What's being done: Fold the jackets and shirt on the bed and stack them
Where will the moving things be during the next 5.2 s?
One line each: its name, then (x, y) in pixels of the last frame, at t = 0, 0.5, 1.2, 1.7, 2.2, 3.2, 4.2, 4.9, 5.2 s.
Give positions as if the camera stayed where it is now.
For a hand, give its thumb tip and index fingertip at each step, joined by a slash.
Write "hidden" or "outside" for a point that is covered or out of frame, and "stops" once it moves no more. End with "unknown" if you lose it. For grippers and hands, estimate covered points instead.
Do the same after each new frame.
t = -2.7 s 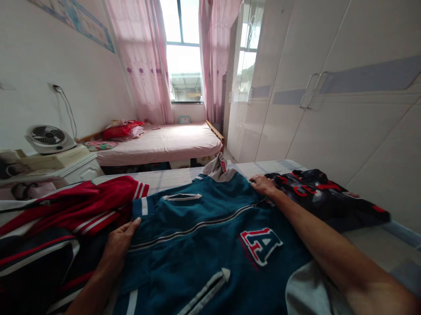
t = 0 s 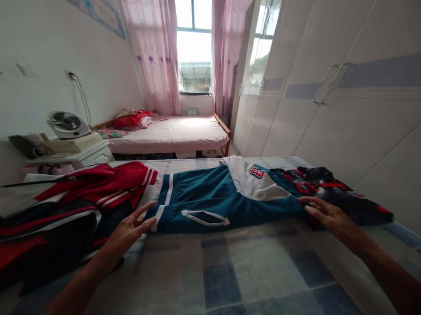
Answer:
teal varsity jacket with gray sleeves: (222, 199) (224, 205) (228, 208) (223, 207) (225, 210) (225, 207) (226, 204) (230, 208) (227, 207)
left hand: (159, 221)/(158, 207) (155, 217)/(157, 203) (167, 220)/(172, 206) (170, 182)/(172, 177) (174, 182)/(176, 178) (185, 191)/(187, 183) (240, 162)/(239, 164) (188, 173)/(193, 178) (183, 176)/(184, 173)
right hand: (302, 209)/(295, 201) (320, 219)/(313, 210) (279, 224)/(271, 220) (253, 219)/(252, 224) stops

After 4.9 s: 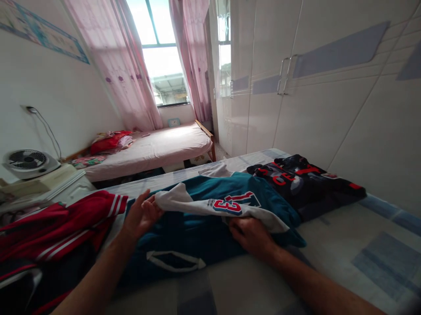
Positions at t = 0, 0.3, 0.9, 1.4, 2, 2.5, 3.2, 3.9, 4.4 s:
teal varsity jacket with gray sleeves: (207, 220) (204, 220) (204, 218) (198, 223) (197, 224) (202, 221) (203, 221) (205, 221) (206, 224)
left hand: (155, 193)/(162, 197) (149, 197)/(152, 193) (172, 205)/(173, 203) (139, 243)/(154, 238) (133, 231)/(140, 220) (117, 262)/(142, 246) (151, 260)/(161, 239) (151, 199)/(153, 190) (155, 198)/(154, 196)
right hand: (232, 227)/(231, 231) (232, 227)/(231, 232) (232, 227)/(231, 230) (251, 248)/(239, 240) (269, 218)/(265, 218) (265, 222)/(258, 216) (225, 236)/(217, 218) (231, 170)/(233, 171) (227, 167)/(227, 168)

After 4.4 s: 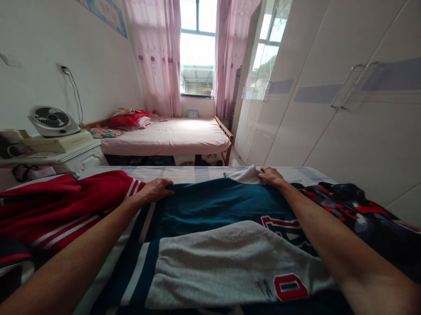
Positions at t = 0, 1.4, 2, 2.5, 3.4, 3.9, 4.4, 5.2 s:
teal varsity jacket with gray sleeves: (224, 238) (236, 255) (229, 251) (240, 249) (244, 255) (247, 261) (233, 247) (232, 252)
left hand: (173, 192)/(172, 190) (148, 210)/(158, 199) (195, 206)/(195, 199) (251, 191)/(246, 181) (266, 196)/(259, 185) (246, 197)/(231, 173) unknown
right hand: (259, 177)/(257, 177) (288, 197)/(282, 199) (281, 231)/(268, 202) (283, 240)/(277, 204) (281, 243)/(268, 223) (288, 238)/(275, 227) (299, 240)/(284, 234) (282, 204)/(278, 205)

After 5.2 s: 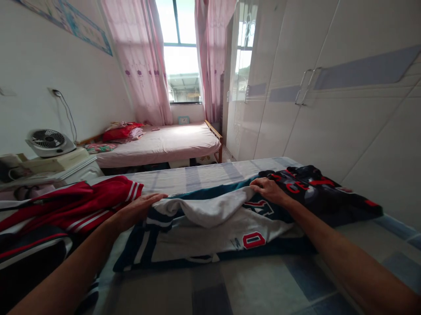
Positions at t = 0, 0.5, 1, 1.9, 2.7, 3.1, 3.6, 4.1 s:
left hand: (164, 195)/(170, 196) (160, 197)/(163, 199) (157, 209)/(164, 197) (155, 204)/(160, 194) (173, 223)/(176, 212) (171, 221)/(175, 213) (135, 215)/(136, 221) (149, 210)/(150, 218)
right hand: (252, 186)/(251, 187) (254, 181)/(252, 184) (255, 177)/(253, 179) (256, 176)/(252, 173) (230, 222)/(228, 206) (232, 223)/(229, 208) unknown

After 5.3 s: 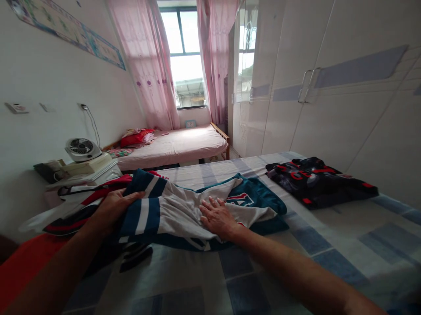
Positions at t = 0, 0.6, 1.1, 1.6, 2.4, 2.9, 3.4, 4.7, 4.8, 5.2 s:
teal varsity jacket with gray sleeves: (201, 210) (237, 205) (242, 207) (238, 207) (241, 208) (251, 190) (243, 203) (243, 212) stops
left hand: (145, 192)/(142, 193) (251, 165)/(245, 169) (236, 206)/(235, 193) (247, 225)/(245, 208) (217, 198)/(218, 201) (251, 169)/(258, 158) (268, 237)/(279, 218) (239, 217)/(240, 202) stops
right hand: (201, 214)/(199, 204) (275, 190)/(262, 189) (270, 194)/(268, 180) (243, 186)/(238, 175) (247, 189)/(245, 181) (263, 179)/(256, 173) (269, 192)/(264, 187) (245, 178)/(241, 174) (245, 175)/(243, 169) (238, 183)/(234, 179)

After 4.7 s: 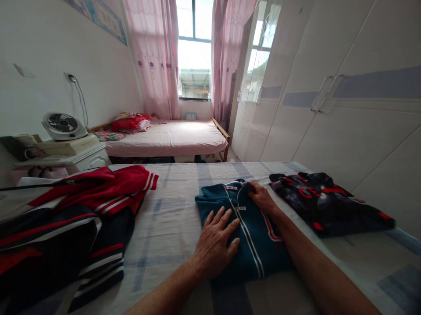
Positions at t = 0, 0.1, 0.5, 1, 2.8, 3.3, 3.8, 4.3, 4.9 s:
teal varsity jacket with gray sleeves: (243, 232) (244, 232) (239, 233) (245, 231) (244, 223) (282, 236) (415, 220) (328, 199) (330, 200)
left hand: (239, 241)/(242, 221) (239, 240)/(242, 220) (237, 239)/(241, 220) (233, 236)/(239, 221) (211, 217)/(211, 205) (202, 210)/(203, 200) (207, 214)/(209, 208) (208, 215)/(210, 210) (209, 216)/(211, 213)
right hand: (248, 189)/(244, 184) (250, 186)/(248, 178) (240, 194)/(234, 188) (260, 186)/(256, 175) unknown

